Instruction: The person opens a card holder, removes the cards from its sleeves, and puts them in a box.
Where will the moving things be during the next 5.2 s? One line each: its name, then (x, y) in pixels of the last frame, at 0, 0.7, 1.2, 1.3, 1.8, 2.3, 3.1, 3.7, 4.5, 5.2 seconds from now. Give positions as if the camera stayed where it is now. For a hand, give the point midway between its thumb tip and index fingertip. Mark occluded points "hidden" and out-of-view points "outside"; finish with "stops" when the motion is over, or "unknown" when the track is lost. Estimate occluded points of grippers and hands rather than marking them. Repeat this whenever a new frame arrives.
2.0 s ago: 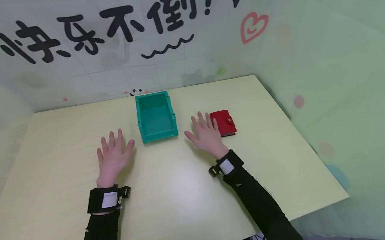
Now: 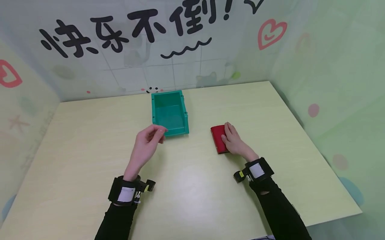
red card holder: (221, 139) (196, 151) (189, 157) (188, 159) (188, 161) (188, 160) (188, 160) (189, 158) stops
left hand: (164, 130) (177, 144) (180, 149) (180, 151) (182, 153) (183, 153) (184, 153) (183, 153) (181, 147) (179, 143)
right hand: (221, 129) (197, 139) (189, 148) (189, 151) (191, 158) (189, 153) (190, 151) (196, 148) stops

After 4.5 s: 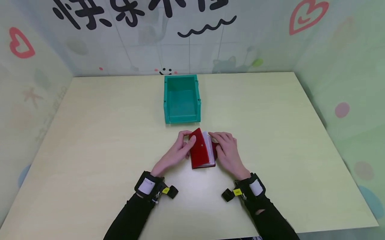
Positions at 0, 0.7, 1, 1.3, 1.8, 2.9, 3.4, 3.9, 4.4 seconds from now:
red card holder: (203, 149) (203, 150) (203, 150) (203, 150) (201, 153) (191, 156) stops
left hand: (192, 137) (190, 133) (189, 132) (189, 131) (188, 132) (177, 145) (175, 146) stops
right hand: (210, 138) (207, 138) (207, 138) (207, 138) (198, 142) (190, 150) (186, 150) (187, 157) (189, 155)

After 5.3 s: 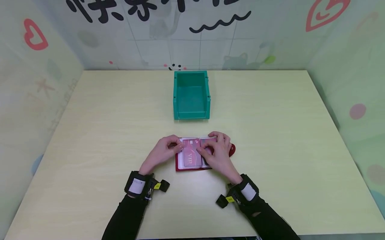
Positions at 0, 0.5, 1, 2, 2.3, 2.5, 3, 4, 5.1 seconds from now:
red VIP card: (192, 153) (191, 154) (192, 155) (194, 153) (194, 152) (194, 152) (193, 151) (193, 153) (200, 151)

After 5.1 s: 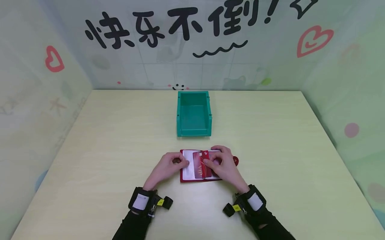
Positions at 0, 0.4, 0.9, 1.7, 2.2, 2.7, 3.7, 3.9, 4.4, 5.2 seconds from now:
teal plastic box: (194, 114) (194, 114) (194, 114) (214, 115) (214, 114) (221, 112) stops
red VIP card: (202, 165) (210, 144) (192, 117) (213, 124) (213, 123) (215, 121) stops
left hand: (185, 163) (185, 162) (185, 163) (186, 162) (185, 161) (185, 161) (205, 153) (205, 152) (203, 152) (200, 149)
right hand: (204, 162) (210, 143) (192, 115) (213, 121) (212, 129) (207, 131) (218, 154) (216, 152) stops

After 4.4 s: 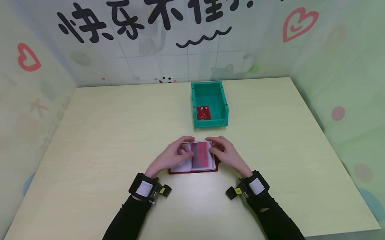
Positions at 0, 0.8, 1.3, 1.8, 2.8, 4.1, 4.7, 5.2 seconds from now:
red VIP card: (202, 155) (201, 155) (200, 155) (191, 154) (180, 158) (183, 158) (185, 158) (190, 157)
left hand: (191, 146) (188, 143) (187, 142) (185, 141) (173, 159) stops
right hand: (205, 143) (205, 145) (204, 144) (194, 150) (185, 154) (185, 154) (188, 153) (193, 151)

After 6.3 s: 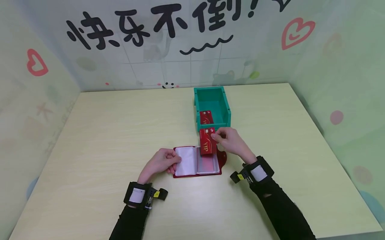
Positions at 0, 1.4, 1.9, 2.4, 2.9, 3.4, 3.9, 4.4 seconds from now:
red VIP card: (208, 141) (208, 111) (206, 114) (205, 117) stops
left hand: (177, 160) (177, 160) (177, 161) (177, 160) (177, 160) (180, 151) (196, 148) (194, 148)
right hand: (210, 137) (209, 109) (205, 111) (206, 113) (207, 115) (206, 127) (206, 146) (207, 147)

